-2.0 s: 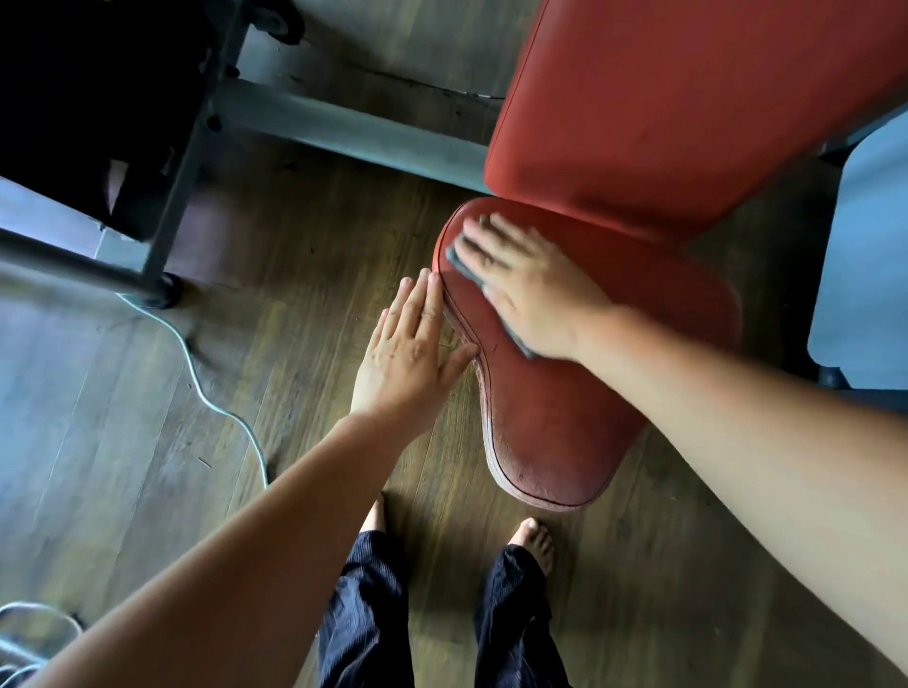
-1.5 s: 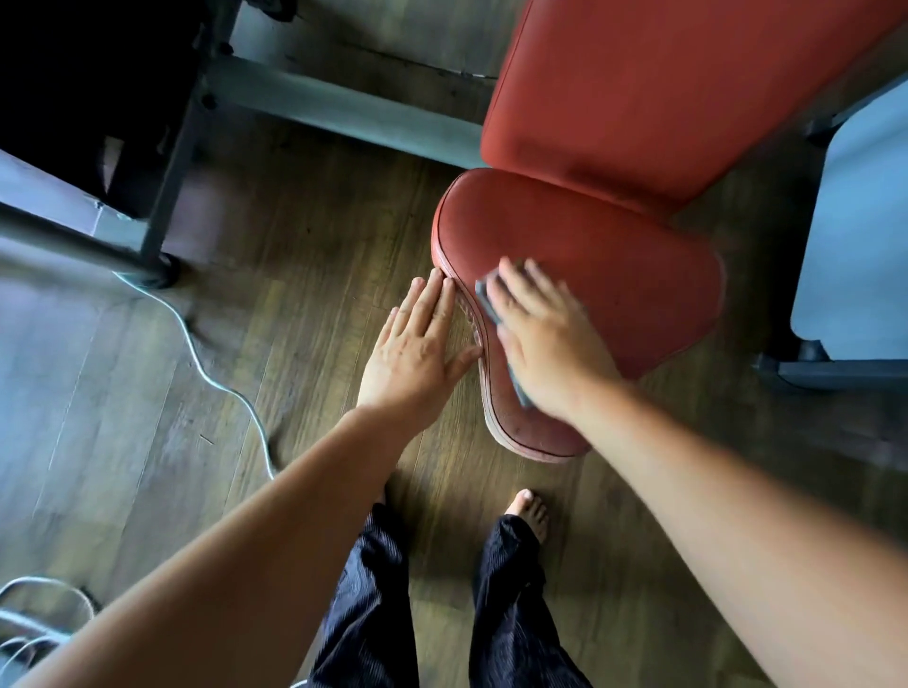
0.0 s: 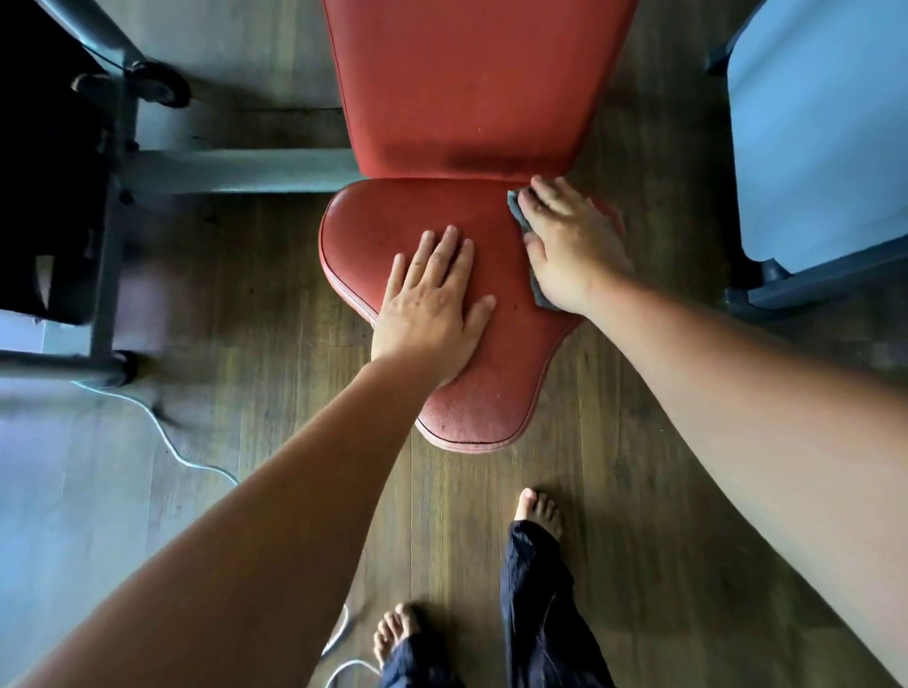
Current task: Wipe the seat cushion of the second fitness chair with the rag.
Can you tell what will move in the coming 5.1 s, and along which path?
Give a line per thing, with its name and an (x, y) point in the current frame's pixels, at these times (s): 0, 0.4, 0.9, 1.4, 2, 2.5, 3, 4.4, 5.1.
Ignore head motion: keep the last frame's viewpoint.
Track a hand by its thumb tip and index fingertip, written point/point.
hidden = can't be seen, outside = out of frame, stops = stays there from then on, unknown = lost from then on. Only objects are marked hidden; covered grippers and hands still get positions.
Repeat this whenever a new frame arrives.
gray cleaning rag: (529, 251) (529, 251) (540, 263) (530, 393) (519, 383) (557, 320) (556, 327) (487, 462) (386, 365)
left hand: (488, 293)/(463, 237) (490, 293)/(466, 235) (516, 320)/(497, 249) (526, 326)/(505, 251) (526, 321)/(506, 248) (526, 320)/(506, 247) (526, 318)/(503, 247) (491, 481)/(516, 441) (360, 379)/(363, 329)
right hand: (532, 234)/(528, 193) (531, 229)/(526, 186) (530, 243)/(518, 222) (539, 397)/(564, 348) (560, 365)/(590, 329) (595, 315)/(628, 290) (584, 329)/(613, 300) (504, 439)/(450, 429) (449, 366)/(435, 326)

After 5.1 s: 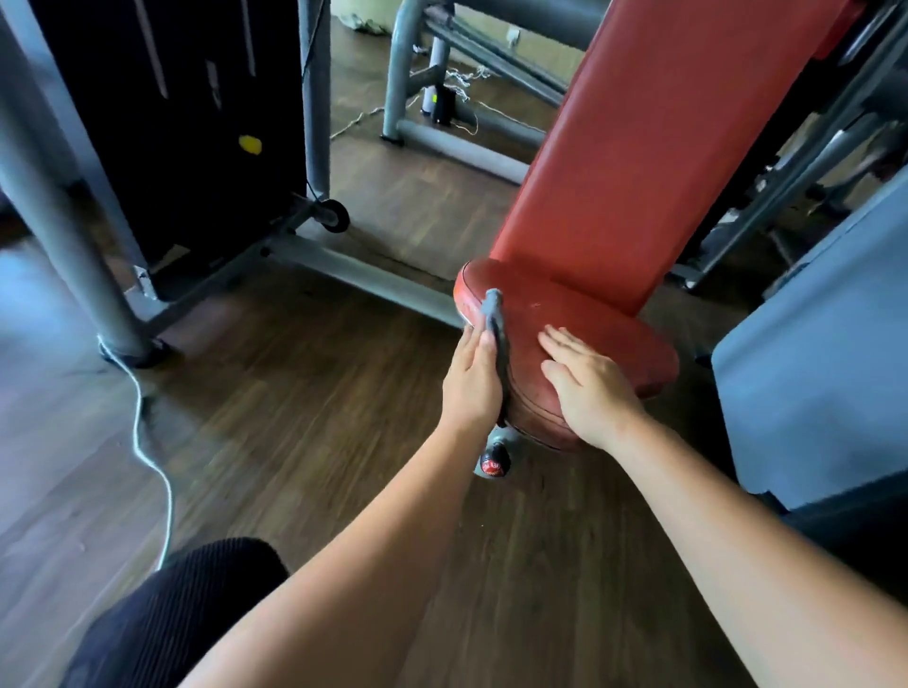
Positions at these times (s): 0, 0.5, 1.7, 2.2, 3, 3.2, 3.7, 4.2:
gray cleaning rag: (498, 340) (492, 340) (457, 270) (493, 329) (503, 329) (504, 330) (496, 320) (522, 282)
left hand: (486, 329)/(486, 315) (495, 359)/(496, 329) (464, 288)/(448, 275) (499, 347)/(489, 316) (509, 351)/(502, 326) (506, 348)/(492, 321) (504, 338)/(495, 320) (519, 279)/(513, 267)
right hand: (549, 361)/(542, 335) (551, 359)/(544, 333) (551, 359)/(542, 333) (549, 360)/(541, 335) (551, 360)/(543, 337) (551, 361)/(543, 336) (550, 360)/(542, 336) (560, 320)/(551, 320)

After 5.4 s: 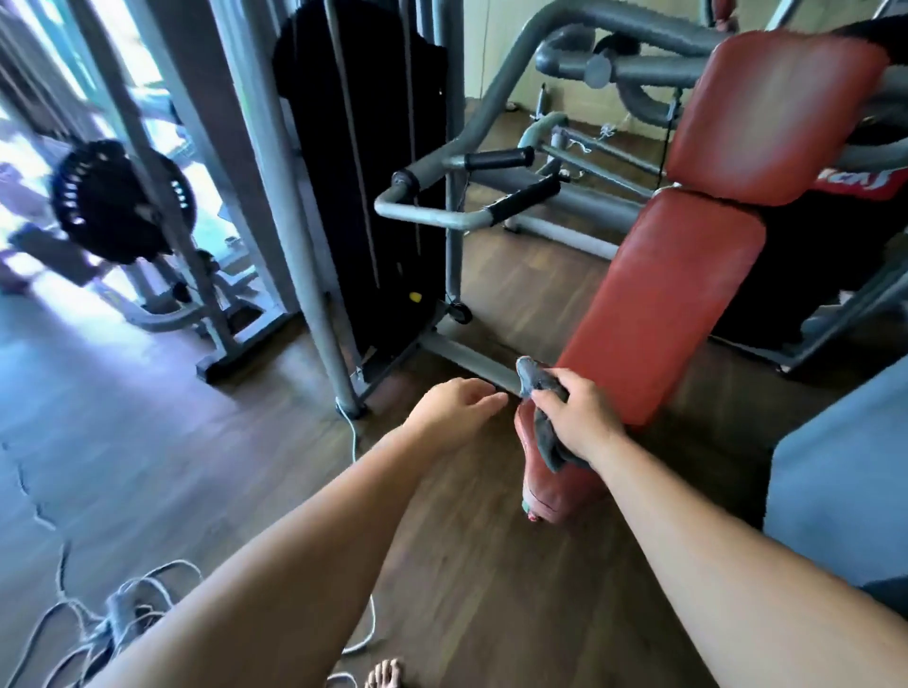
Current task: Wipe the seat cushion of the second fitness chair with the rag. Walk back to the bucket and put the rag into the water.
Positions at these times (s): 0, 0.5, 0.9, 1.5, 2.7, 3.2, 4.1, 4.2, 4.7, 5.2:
gray cleaning rag: (542, 411) (240, 455) outside outside outside outside outside outside outside outside
left hand: (505, 395)/(497, 397) (166, 514)/(154, 492) outside outside outside outside outside outside outside outside
right hand: (532, 394)/(533, 381) (207, 461)/(193, 437) outside outside outside outside outside outside outside outside

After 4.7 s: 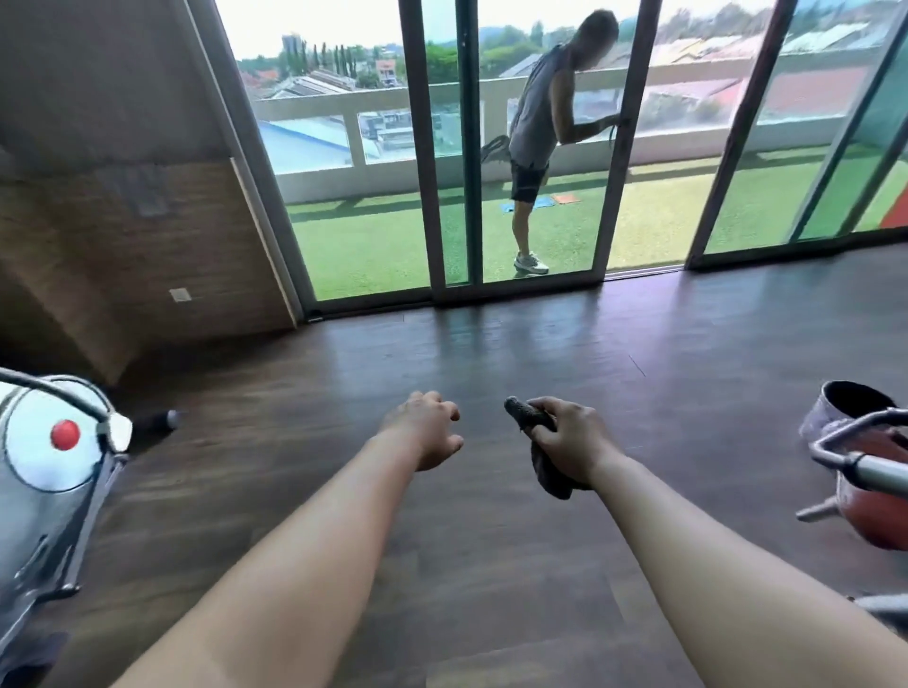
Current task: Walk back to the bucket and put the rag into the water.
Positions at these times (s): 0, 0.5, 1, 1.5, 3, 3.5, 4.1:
gray cleaning rag: (541, 444) (588, 291) (628, 236) (739, 212) outside outside outside
left hand: (465, 430)/(459, 407) (539, 288)/(534, 279) (595, 233)/(597, 228) (707, 209)/(711, 206) outside outside outside
right hand: (534, 424)/(522, 406) (584, 279)/(577, 272) (628, 224)/(627, 220) (736, 202)/(741, 200) outside outside outside

